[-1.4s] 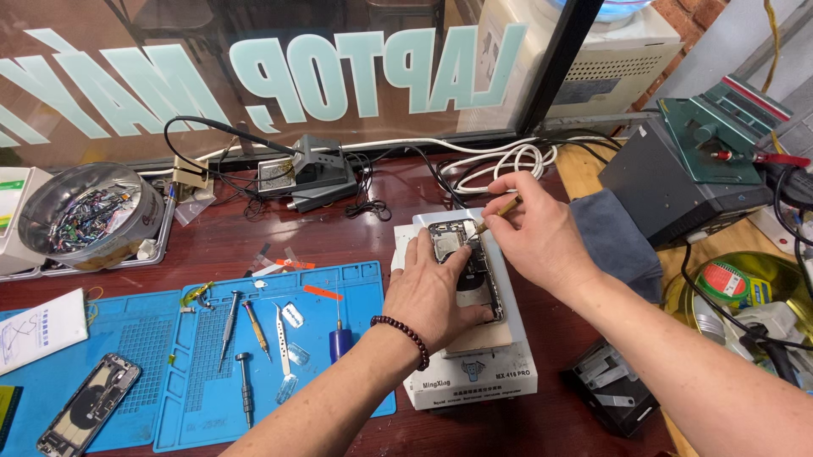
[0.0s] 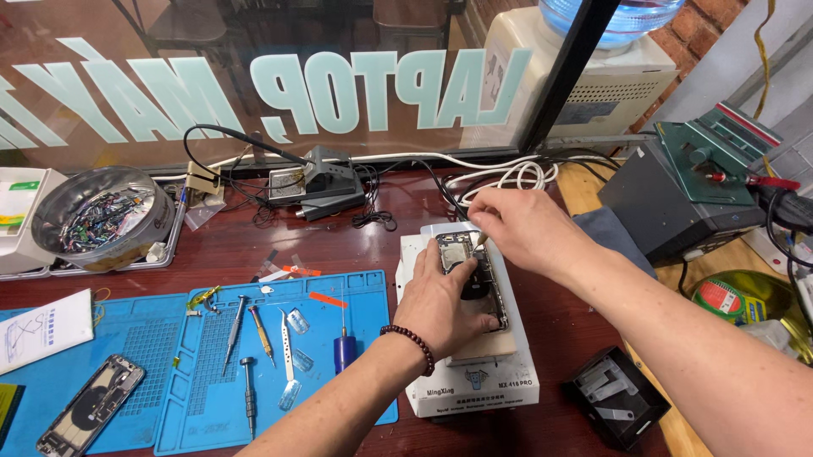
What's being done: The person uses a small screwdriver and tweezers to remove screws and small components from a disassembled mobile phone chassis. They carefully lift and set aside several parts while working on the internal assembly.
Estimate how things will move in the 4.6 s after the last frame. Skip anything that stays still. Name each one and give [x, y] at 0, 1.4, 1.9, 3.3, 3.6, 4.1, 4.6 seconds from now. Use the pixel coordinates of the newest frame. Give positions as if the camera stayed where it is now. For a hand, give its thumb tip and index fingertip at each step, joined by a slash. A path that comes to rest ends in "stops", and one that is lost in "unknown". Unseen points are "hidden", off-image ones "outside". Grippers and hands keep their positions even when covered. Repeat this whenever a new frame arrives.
gold screwdriver: [483, 236] [480, 227] [526, 233] [527, 237] [528, 238] [525, 239] [533, 238]
left hand: [493, 328]/[472, 255] [447, 255]/[444, 254] [413, 278]/[413, 274] [418, 284]/[410, 284] [416, 288]/[406, 287] [395, 287]/[397, 280] [414, 261]/[415, 247]
right hand: [479, 217]/[476, 214] [478, 223]/[469, 205] [531, 228]/[524, 208] [529, 228]/[523, 216] [531, 228]/[525, 217] [528, 230]/[523, 219] [538, 230]/[532, 219]

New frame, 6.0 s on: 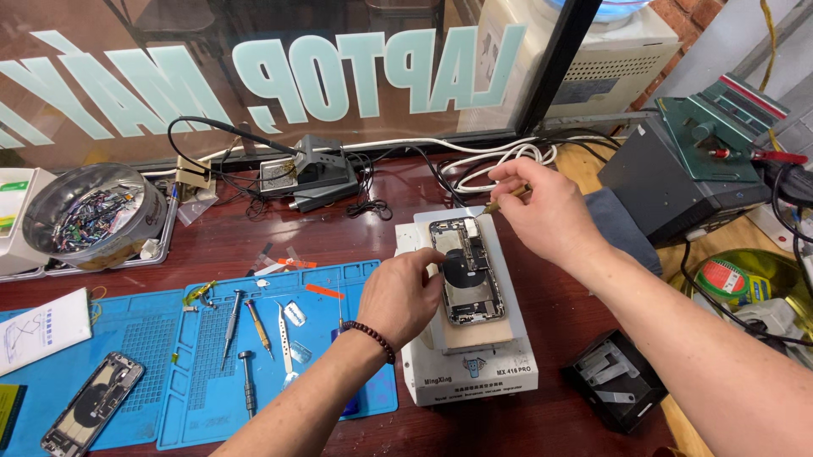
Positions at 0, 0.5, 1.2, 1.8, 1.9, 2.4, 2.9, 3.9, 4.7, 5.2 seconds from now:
gold screwdriver: [503, 201] [501, 200] [479, 203] [474, 202] [474, 204] [497, 199] [470, 229] [321, 313] stops
brass screwdriver with purple band: [259, 328] [259, 328] [259, 328] [259, 328] [259, 328] [259, 328] [259, 328] [251, 310] [430, 179] [487, 166]
left hand: [437, 277]/[442, 260] [436, 282]/[438, 267] [436, 283]/[439, 268] [437, 281]/[438, 264] [437, 282]/[437, 266] [437, 280]/[437, 264] [454, 260]/[439, 239] [262, 318]/[243, 324] [440, 206]/[429, 208] [487, 178]/[464, 183]
right hand: [503, 195]/[495, 177] [500, 195]/[494, 177] [474, 198]/[479, 182] [472, 189]/[463, 177] [479, 183]/[467, 175] [504, 191]/[495, 175] [467, 233]/[458, 210] [496, 221]/[483, 201] [430, 224]/[426, 196] [465, 201]/[471, 172]

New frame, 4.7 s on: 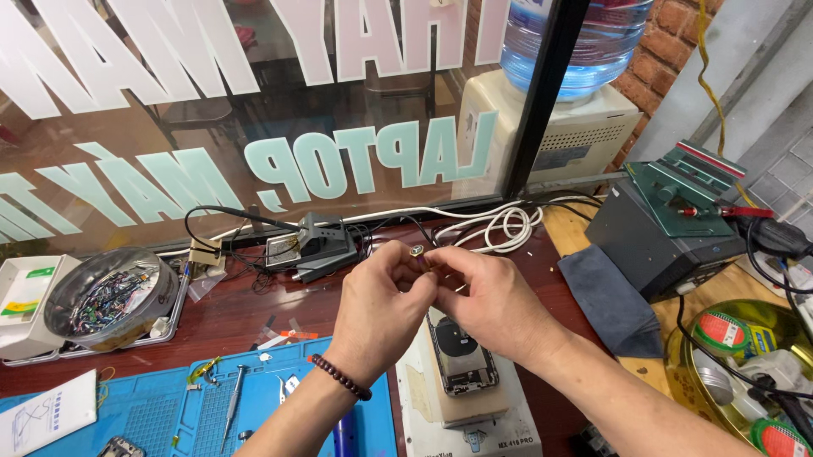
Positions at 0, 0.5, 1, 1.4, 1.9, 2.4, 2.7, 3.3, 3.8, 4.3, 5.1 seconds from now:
brass screwdriver with purple band: [417, 253] [462, 242] [502, 255] [487, 259] [482, 257] [476, 253] [476, 260] [501, 262] [516, 267] [504, 262] [489, 262]
left hand: [432, 272]/[422, 274] [470, 247]/[452, 251] [435, 351]/[415, 304] [450, 367]/[425, 298] [452, 369]/[425, 299] [442, 283]/[434, 270] [416, 277]/[413, 275] [411, 347]/[409, 347] [428, 353]/[426, 343] [425, 353]/[424, 345] [437, 338]/[430, 314]
right hand: [424, 291]/[419, 264] [454, 268]/[457, 240] [497, 253]/[505, 229] [485, 253]/[490, 237] [479, 252]/[485, 240] [486, 245]/[481, 217] [484, 249]/[480, 226] [509, 250]/[508, 234] [523, 257]/[520, 241] [509, 249]/[510, 231] [486, 253]/[488, 242]

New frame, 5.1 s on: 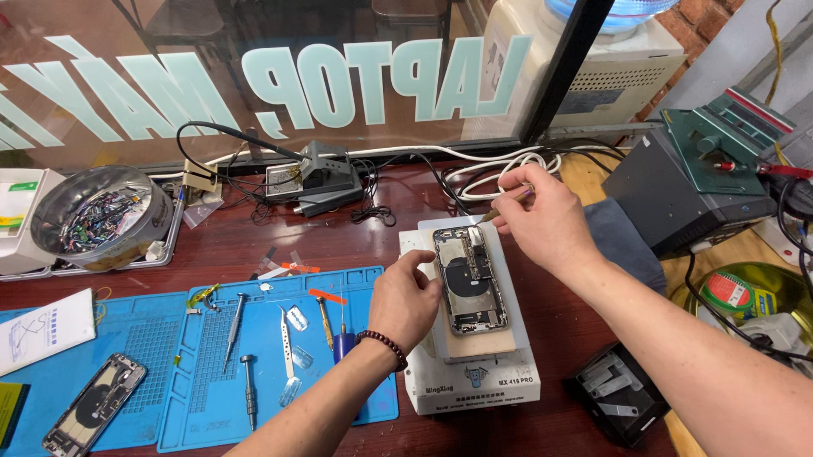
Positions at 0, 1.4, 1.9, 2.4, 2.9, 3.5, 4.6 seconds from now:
brass screwdriver with purple band: [506, 206] [478, 211] [483, 208] [482, 208] [493, 201] [494, 215] [522, 229]
left hand: [439, 282]/[433, 258] [448, 288]/[434, 257] [448, 287]/[434, 255] [447, 288]/[433, 255] [445, 286]/[431, 257] [448, 246]/[441, 247] [407, 252]/[407, 250]
right hand: [498, 199]/[501, 188] [472, 204]/[456, 193] [482, 185]/[484, 176] [474, 197]/[470, 186] [492, 199]/[482, 190] [498, 207]/[498, 189] [531, 216]/[530, 205]

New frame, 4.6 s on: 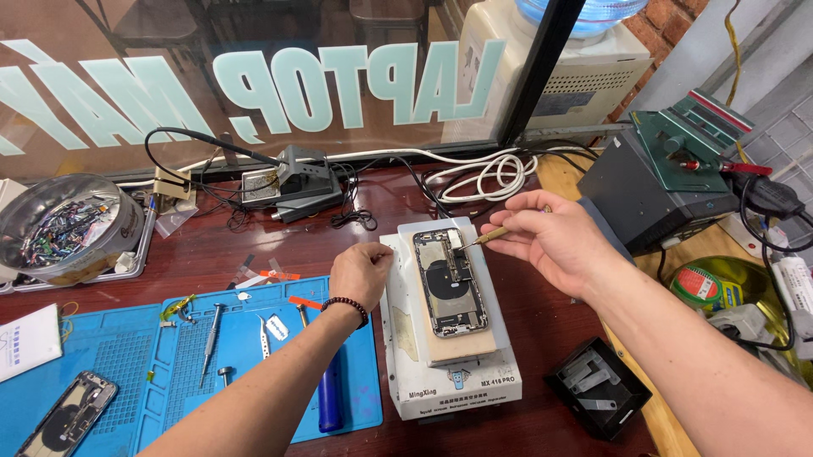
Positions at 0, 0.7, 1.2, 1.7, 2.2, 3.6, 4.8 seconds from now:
brass screwdriver with purple band: [500, 230] [497, 233] [313, 263] [284, 300] [247, 345] stops
silver tweezers: [264, 341] [264, 341] [269, 357] [271, 366] [340, 302] [463, 256] [461, 255]
left hand: [389, 256]/[390, 253] [373, 247]/[378, 235] [320, 280]/[312, 277] [268, 326]/[253, 330] [317, 263]/[319, 274] [427, 292]/[418, 286] [425, 289]/[420, 286]
right hand: [510, 217]/[509, 205] [500, 218]/[499, 208] [424, 227]/[423, 205] [453, 232]/[445, 221] [495, 238]/[486, 231] [468, 266]/[469, 261] [467, 266]/[469, 261]

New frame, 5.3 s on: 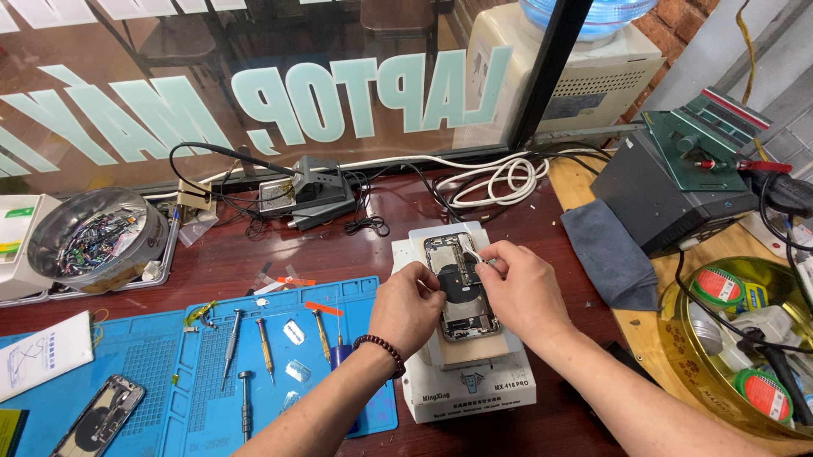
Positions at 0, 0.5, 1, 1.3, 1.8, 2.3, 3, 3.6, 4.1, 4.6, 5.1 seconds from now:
silver tweezers: [478, 258] [479, 244] [489, 250] [478, 249] [481, 250] [476, 251] [477, 251] [473, 259] [477, 254] [485, 226] [502, 220]
small phone camera module: hidden [464, 243] [464, 243] [464, 243] [464, 243] [464, 243] [464, 243] [464, 243] [464, 243] [466, 244] [483, 227]
right hand: [480, 267]/[483, 257] [488, 256]/[489, 256] [488, 255]/[482, 261] [484, 246]/[481, 251] [482, 256]/[482, 251] [481, 257]/[483, 248] [480, 256]/[481, 251] [477, 268]/[481, 261] [483, 261]/[486, 261] [462, 251]/[482, 252] [488, 234]/[490, 244]

